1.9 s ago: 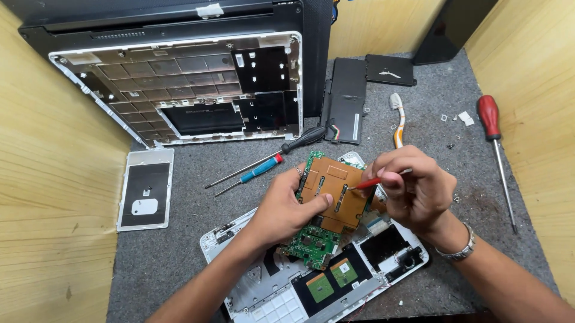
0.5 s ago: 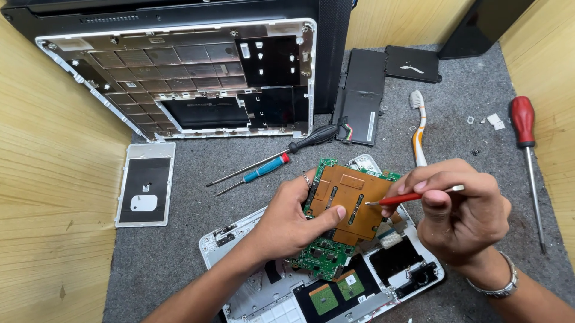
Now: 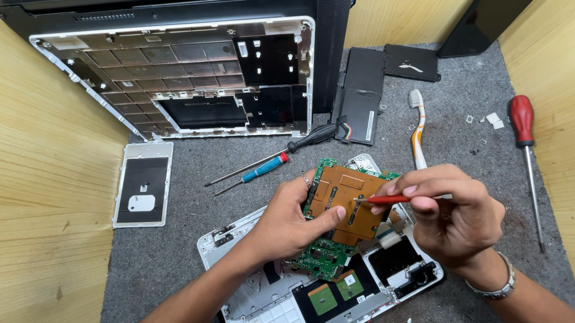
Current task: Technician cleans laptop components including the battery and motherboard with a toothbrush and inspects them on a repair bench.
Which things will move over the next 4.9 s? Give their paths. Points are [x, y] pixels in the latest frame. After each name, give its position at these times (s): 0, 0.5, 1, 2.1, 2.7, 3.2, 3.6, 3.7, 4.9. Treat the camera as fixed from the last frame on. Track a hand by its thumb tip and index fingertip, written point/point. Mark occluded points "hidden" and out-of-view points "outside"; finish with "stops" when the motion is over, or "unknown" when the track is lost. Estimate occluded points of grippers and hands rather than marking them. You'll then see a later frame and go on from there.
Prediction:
green motherboard with copper heat plate: [341, 218] [343, 222] [344, 223] [344, 225] [346, 227] [346, 229] [346, 229] [346, 229] [334, 217]
slim red precision screwdriver: [395, 199] [388, 200] [386, 198] [376, 183] [377, 176] [380, 177] [381, 178] [381, 179] [415, 176]
left hand: [344, 208]/[347, 183] [347, 212]/[354, 190] [351, 214]/[358, 193] [349, 217]/[358, 197] [351, 219]/[355, 196] [349, 212]/[359, 196] [345, 207]/[361, 192] [346, 206]/[359, 196] [329, 189]/[341, 182]
right hand: [423, 200]/[420, 192] [416, 204]/[415, 194] [410, 202]/[412, 191] [396, 160]/[386, 167] [397, 149]/[386, 162] [399, 151]/[388, 161] [401, 155]/[392, 164] [401, 154]/[393, 163] [445, 153]/[425, 171]

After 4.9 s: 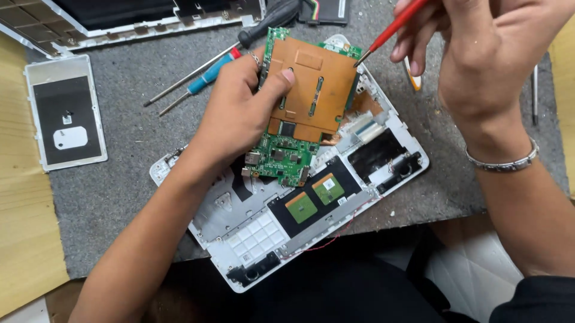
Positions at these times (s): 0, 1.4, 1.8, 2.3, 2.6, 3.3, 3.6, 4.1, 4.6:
green motherboard with copper heat plate: [301, 108] [285, 99] [304, 120] [313, 133] [312, 135] [316, 135] [316, 127] [313, 118] [317, 121]
slim red precision screwdriver: [398, 22] [537, 8] [518, 21] [540, 41] [537, 50] [551, 53] [515, 45] [349, 17] [350, 26]
left hand: [288, 69]/[305, 62] [278, 65]/[284, 55] [304, 84]/[311, 76] [320, 102]/[313, 104] [319, 101]/[316, 99] [321, 102]/[319, 97] [319, 92]/[323, 85] [314, 84]/[321, 71] [316, 90]/[321, 78]
right hand: outside/[411, 15] outside outside outside/[572, 15] outside/[567, 33] outside outside/[562, 8] outside outside/[384, 1]

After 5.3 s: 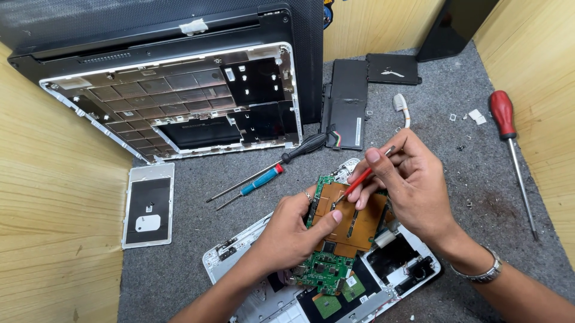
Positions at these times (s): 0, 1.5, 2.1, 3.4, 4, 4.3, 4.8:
slim red precision screwdriver: [362, 178] [366, 194] [364, 195] [366, 211] [366, 217] [369, 213] [352, 175]
left hand: [343, 213]/[337, 215] [341, 209]/[337, 213] [337, 207]/[343, 200] stops
right hand: [371, 153]/[381, 162] [380, 187]/[386, 184] [377, 193]/[385, 188] [367, 226]/[380, 207] [350, 238]/[392, 223] [344, 220]/[374, 216] [367, 188]/[362, 182]

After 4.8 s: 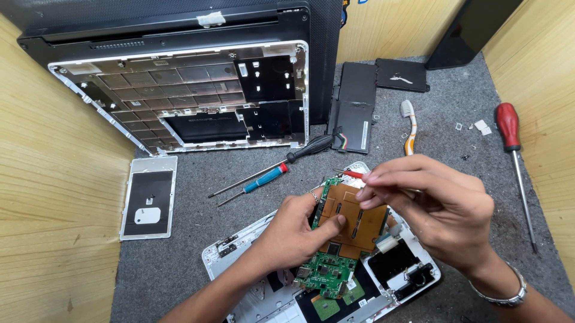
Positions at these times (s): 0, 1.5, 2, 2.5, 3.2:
green motherboard with copper heat plate: [341, 237] [341, 250] stops
slim red precision screwdriver: [363, 177] [361, 190] hidden hidden [362, 197]
left hand: [346, 218]/[350, 203] [319, 206]/[325, 203] [316, 199]/[319, 201] [317, 204]/[321, 200] [332, 238]/[334, 198]
right hand: [377, 191]/[372, 185] [343, 218]/[372, 209] [340, 221]/[361, 215] [340, 219]/[370, 213] [347, 220]/[373, 213]

